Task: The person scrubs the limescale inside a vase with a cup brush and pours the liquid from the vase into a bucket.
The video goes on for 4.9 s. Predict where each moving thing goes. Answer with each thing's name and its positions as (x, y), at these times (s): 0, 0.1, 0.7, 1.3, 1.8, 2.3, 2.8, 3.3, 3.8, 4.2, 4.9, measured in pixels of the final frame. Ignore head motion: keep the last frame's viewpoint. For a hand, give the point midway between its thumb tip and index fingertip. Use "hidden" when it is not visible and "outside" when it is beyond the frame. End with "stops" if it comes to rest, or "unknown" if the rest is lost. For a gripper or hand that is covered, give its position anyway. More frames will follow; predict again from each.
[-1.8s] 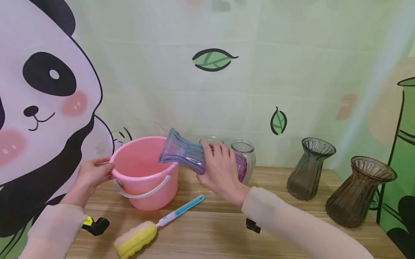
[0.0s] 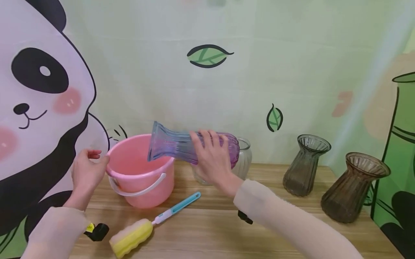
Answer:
blue and purple glass vase: (193, 147) (193, 149) (204, 178) (218, 193) (234, 192) (263, 188) (271, 172) (268, 161) (267, 157) stops
left hand: (112, 151) (126, 152) (195, 169) (212, 182) (225, 183) (224, 192) (218, 199) (218, 201) (216, 201) (216, 202) (226, 203)
right hand: (190, 146) (191, 150) (203, 175) (215, 189) (230, 186) (258, 182) (267, 170) (263, 159) (264, 156) (280, 157) (301, 154)

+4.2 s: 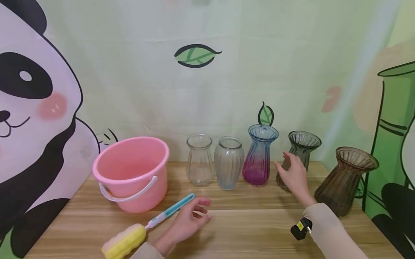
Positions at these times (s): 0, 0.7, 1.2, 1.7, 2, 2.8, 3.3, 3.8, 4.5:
smoky gray ribbed glass vase: (299, 158) (297, 162) (296, 167) (285, 182) (271, 192) (225, 204) (211, 206) stops
left hand: (209, 203) (220, 203) (224, 204) (232, 203) (239, 199) (220, 200) (208, 201) (201, 202) (192, 195)
right hand: (272, 155) (293, 151) (291, 156) (278, 167) (262, 180) (220, 191) (207, 192) (211, 192) (213, 202)

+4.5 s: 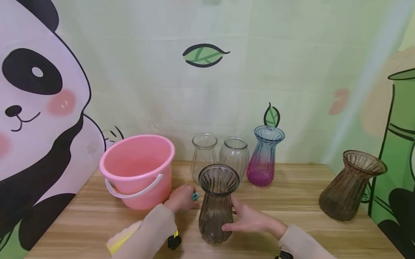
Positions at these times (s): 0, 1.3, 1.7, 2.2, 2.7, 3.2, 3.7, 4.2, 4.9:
yellow sponge cup brush with blue handle: (156, 221) (160, 199) (157, 171) (161, 152) (181, 157) (203, 160) (217, 180) (218, 199) (217, 199)
left hand: (195, 194) (177, 145) (119, 136) (92, 139) (135, 121) (187, 115) (215, 134) (217, 156) (215, 153)

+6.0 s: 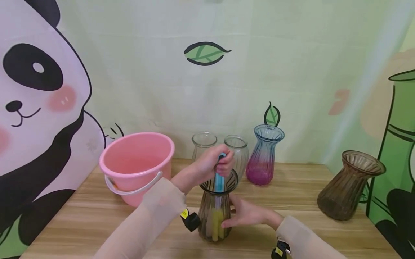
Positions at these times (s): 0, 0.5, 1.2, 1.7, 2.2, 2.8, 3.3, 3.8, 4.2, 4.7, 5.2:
yellow sponge cup brush with blue handle: (219, 199) (217, 197) (217, 172) (218, 199) (217, 199) (216, 171) (219, 199) (218, 199) (219, 184) (217, 178) (219, 197)
left hand: (221, 155) (218, 153) (213, 127) (218, 157) (216, 156) (214, 125) (220, 157) (218, 157) (216, 139) (213, 134) (219, 156)

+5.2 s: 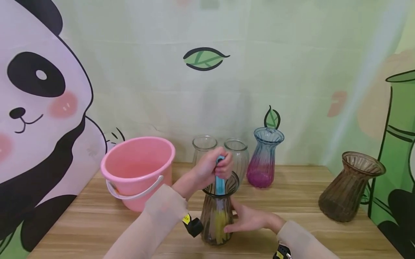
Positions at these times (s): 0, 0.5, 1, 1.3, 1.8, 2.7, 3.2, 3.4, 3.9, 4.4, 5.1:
yellow sponge cup brush with blue handle: (220, 200) (219, 201) (218, 175) (219, 180) (221, 201) (221, 174) (221, 187) (222, 201) (221, 200) (219, 174) (222, 191)
left hand: (219, 158) (219, 159) (219, 131) (219, 138) (222, 160) (222, 130) (220, 145) (221, 157) (221, 159) (219, 130) (221, 150)

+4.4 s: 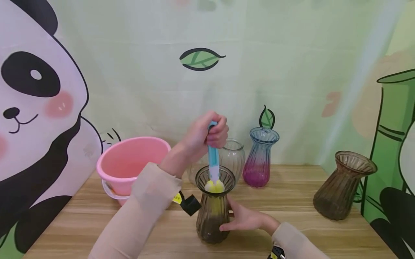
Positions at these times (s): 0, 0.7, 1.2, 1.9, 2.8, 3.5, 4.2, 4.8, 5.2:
yellow sponge cup brush with blue handle: (214, 173) (217, 190) (217, 198) (214, 171) (219, 198) (218, 190) (214, 165) (200, 156) (191, 154)
left hand: (215, 130) (216, 149) (216, 157) (213, 125) (219, 157) (219, 149) (213, 116) (178, 108) (157, 109)

